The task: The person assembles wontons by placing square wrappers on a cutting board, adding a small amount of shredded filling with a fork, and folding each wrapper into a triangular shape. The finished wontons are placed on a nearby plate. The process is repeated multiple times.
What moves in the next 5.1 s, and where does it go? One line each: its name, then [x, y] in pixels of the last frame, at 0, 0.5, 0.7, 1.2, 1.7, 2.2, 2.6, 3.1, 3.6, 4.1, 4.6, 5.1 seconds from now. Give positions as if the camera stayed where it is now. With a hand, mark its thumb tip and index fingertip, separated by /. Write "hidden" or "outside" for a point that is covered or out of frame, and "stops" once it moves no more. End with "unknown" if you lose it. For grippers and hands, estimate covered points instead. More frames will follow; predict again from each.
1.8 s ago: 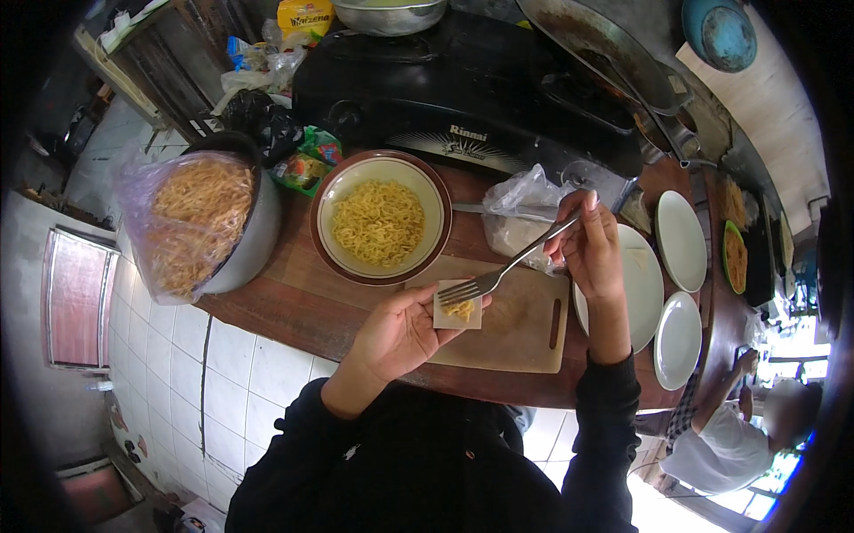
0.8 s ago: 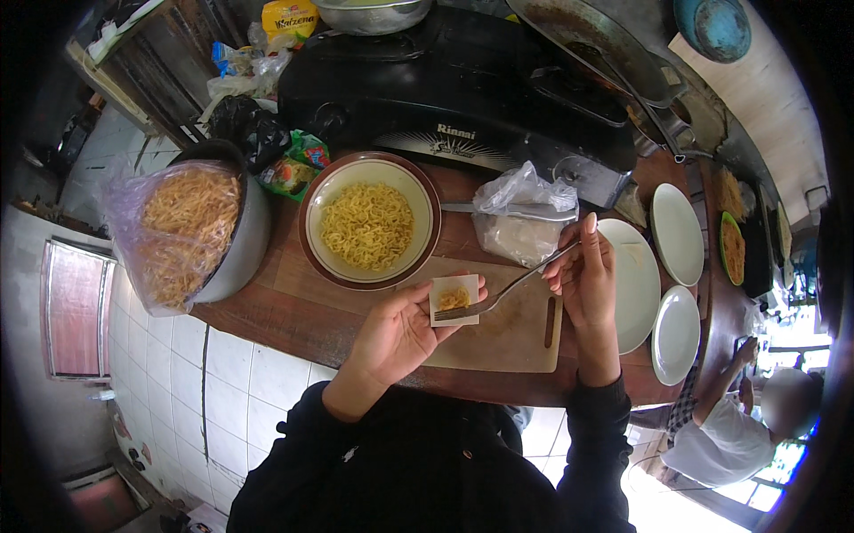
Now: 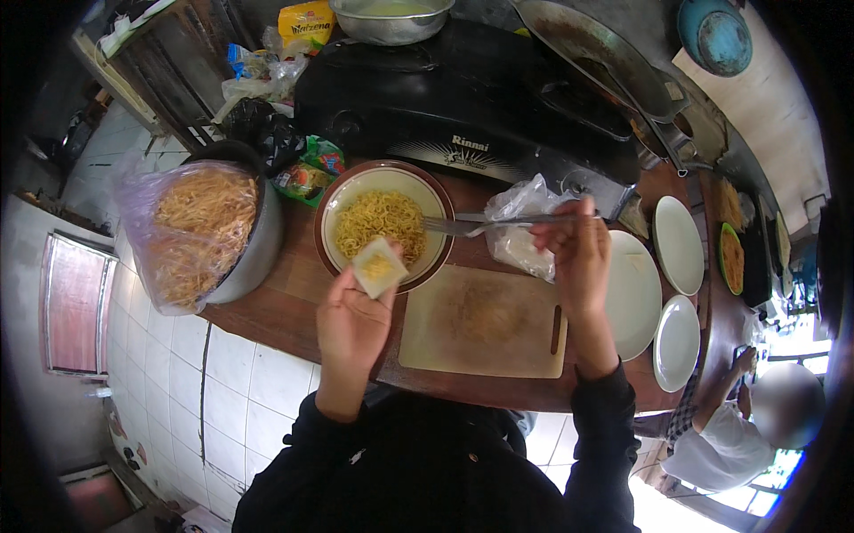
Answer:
metal fork: [504, 223] [431, 243] stops
wonton wrapper with noodle filling: [378, 268] [459, 289] [531, 293] [602, 302] [595, 303] [607, 315] [609, 310] [606, 308] [614, 314] [618, 347] [616, 345] [615, 354]
left hand: [349, 266]/[378, 242] [423, 278]/[462, 258] [506, 271]/[539, 265] [598, 278]/[612, 282] [593, 283]/[605, 287] [604, 291]/[616, 295] [607, 289]/[620, 292] [603, 285]/[618, 291] [607, 318]/[628, 296] [608, 357]/[632, 328] [609, 352]/[631, 330] [606, 357]/[630, 338]
right hand: [595, 202]/[556, 215] [474, 273]/[474, 237] [561, 320]/[562, 293] [647, 367]/[676, 358] [640, 364]/[668, 357] [585, 361]/[625, 307] [582, 391]/[612, 342] [578, 382]/[611, 335] [648, 374]/[670, 364] [620, 402]/[654, 337] [619, 416]/[644, 352] [612, 397]/[630, 337]

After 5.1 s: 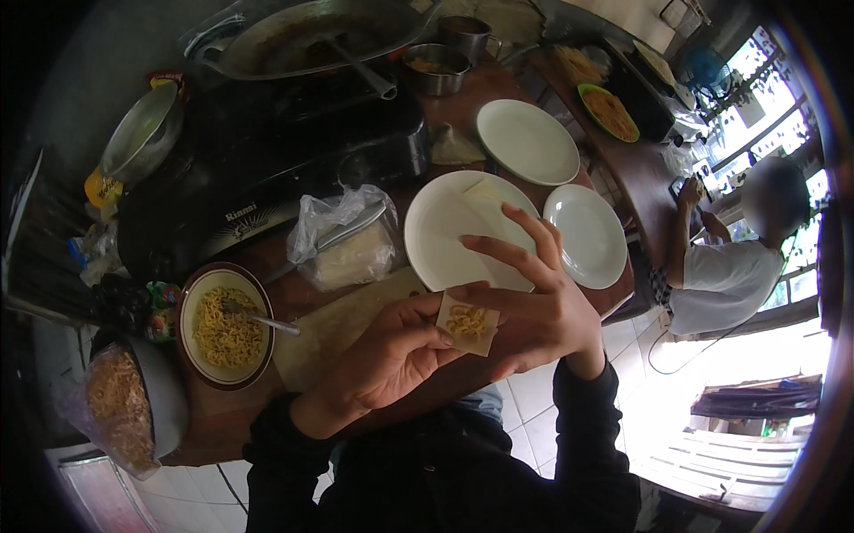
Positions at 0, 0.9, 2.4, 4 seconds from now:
wonton wrapper with noodle filling: [467, 324] [437, 288] [437, 302] [278, 292]
left hand: [451, 337]/[481, 294] [424, 311]/[448, 258] [397, 296]/[427, 254] [248, 313]/[256, 272]
right hand: [487, 373]/[471, 297] [462, 385]/[472, 322] [438, 340]/[453, 328] [361, 323]/[376, 268]

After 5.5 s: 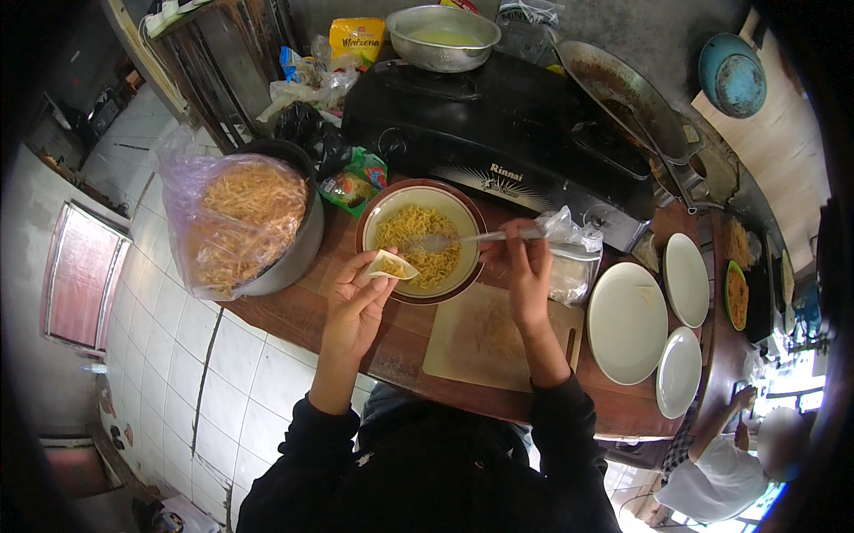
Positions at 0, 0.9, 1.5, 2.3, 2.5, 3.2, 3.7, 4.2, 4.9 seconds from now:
metal fork: [478, 239] [532, 302] [519, 309] [509, 300] [509, 295] [504, 253] [498, 266] stops
wonton wrapper with noodle filling: [390, 266] [421, 282] [426, 280] [424, 279] [424, 279] [378, 270] [391, 269] [476, 288] [540, 325]
left hand: [379, 282]/[374, 251] [417, 299]/[411, 262] [423, 295]/[412, 263] [425, 294]/[414, 263] [425, 295]/[414, 262] [379, 287]/[363, 256] [383, 285]/[376, 255] [461, 301]/[460, 269] [525, 335]/[533, 305]
right hand: [511, 230]/[508, 228] [592, 316]/[582, 308] [567, 338]/[562, 326] [571, 315]/[553, 308] [575, 309]/[555, 302] [559, 267]/[545, 260] [524, 270]/[524, 265] [503, 329]/[530, 302] [536, 338]/[550, 316]

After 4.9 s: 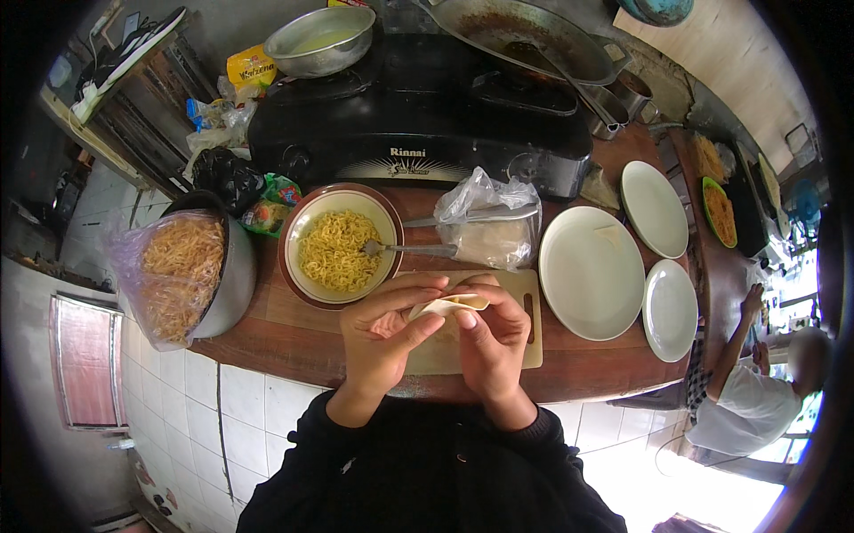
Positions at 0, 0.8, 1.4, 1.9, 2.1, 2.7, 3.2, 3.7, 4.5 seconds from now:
wonton wrapper with noodle filling: [450, 306] [466, 345] [468, 345] [472, 349] [471, 340] [475, 346] [474, 341] [466, 346] [454, 383]
left hand: [435, 322]/[432, 288] [447, 352]/[447, 338] [458, 353]/[458, 336] [462, 360]/[462, 331] [464, 360]/[462, 326] [456, 362]/[457, 335] [451, 352]/[453, 334] [453, 354]/[457, 334] [455, 384]/[446, 376]
right hand: [452, 321]/[462, 295] [468, 352]/[471, 336] [468, 357]/[472, 338] [472, 357]/[481, 341] [486, 347]/[493, 334] [487, 352]/[495, 342] [487, 347]/[492, 342] [474, 355]/[482, 344] [461, 390]/[466, 378]

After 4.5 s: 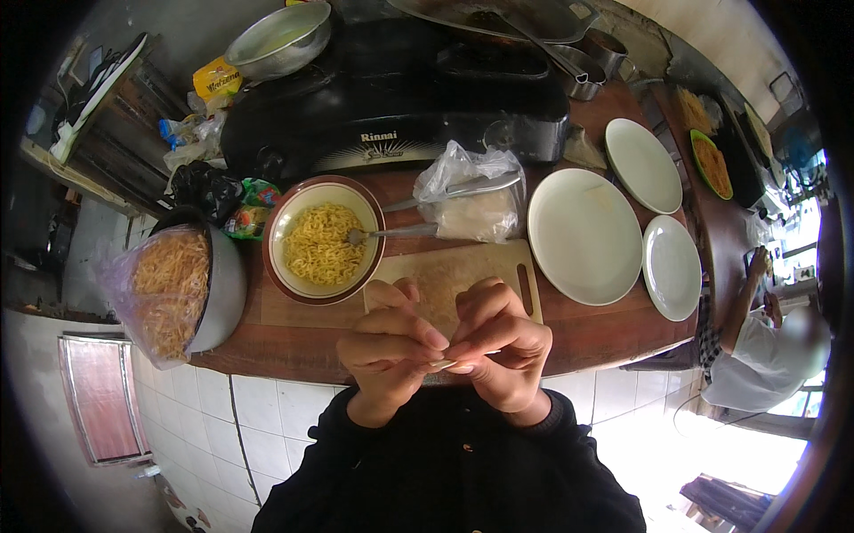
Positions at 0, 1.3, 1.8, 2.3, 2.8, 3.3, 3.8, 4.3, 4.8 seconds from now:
wonton wrapper with noodle filling: [443, 365] [466, 306] [469, 276] [470, 257] [462, 259] [462, 260] [457, 263] [449, 263] [449, 259]
left hand: [444, 366]/[435, 358] [450, 325]/[450, 335] [458, 290]/[456, 300] [455, 263]/[461, 271] [453, 269]/[457, 278] [451, 271]/[457, 278] [454, 276]/[460, 284] [448, 281]/[455, 279] [451, 287]/[460, 287]
right hand: [451, 372]/[453, 358] [470, 334]/[473, 338] [481, 276]/[471, 282] [478, 249]/[478, 267] [469, 253]/[466, 267] [466, 254]/[456, 266] [462, 256]/[451, 269] [455, 257]/[451, 272] [460, 252]/[455, 269]

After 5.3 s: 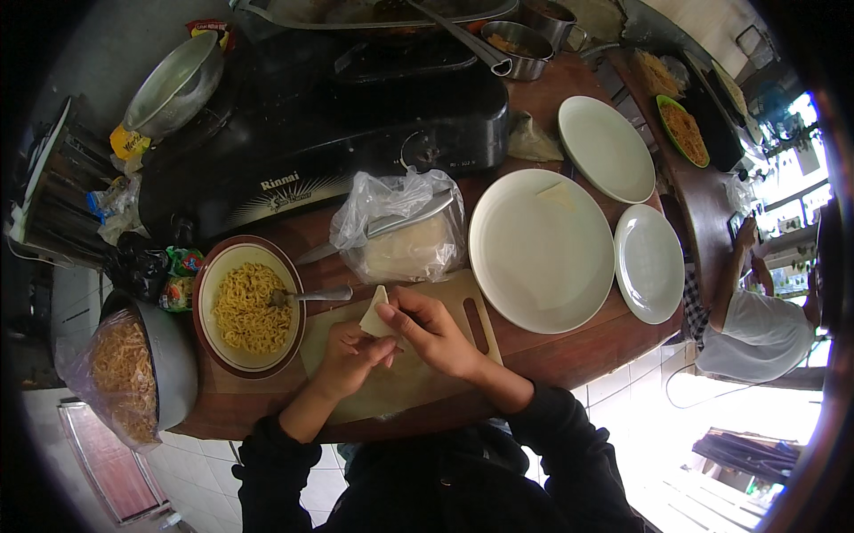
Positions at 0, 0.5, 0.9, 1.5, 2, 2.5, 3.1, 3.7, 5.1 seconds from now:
left hand: [387, 341]/[394, 339] [392, 342]/[400, 339] [390, 339]/[399, 341] [386, 341]/[391, 337] [387, 339]/[394, 344] [372, 331]/[382, 327] [375, 331]/[388, 329] [368, 314]/[374, 320] [377, 330]/[378, 316]
right hand: [383, 311]/[383, 326] [387, 308]/[388, 325] [385, 309]/[383, 321] [378, 313]/[382, 325] [378, 311]/[380, 325] [379, 311]/[383, 320] [382, 310]/[382, 320] [387, 314]/[388, 324] [387, 346]/[382, 332]

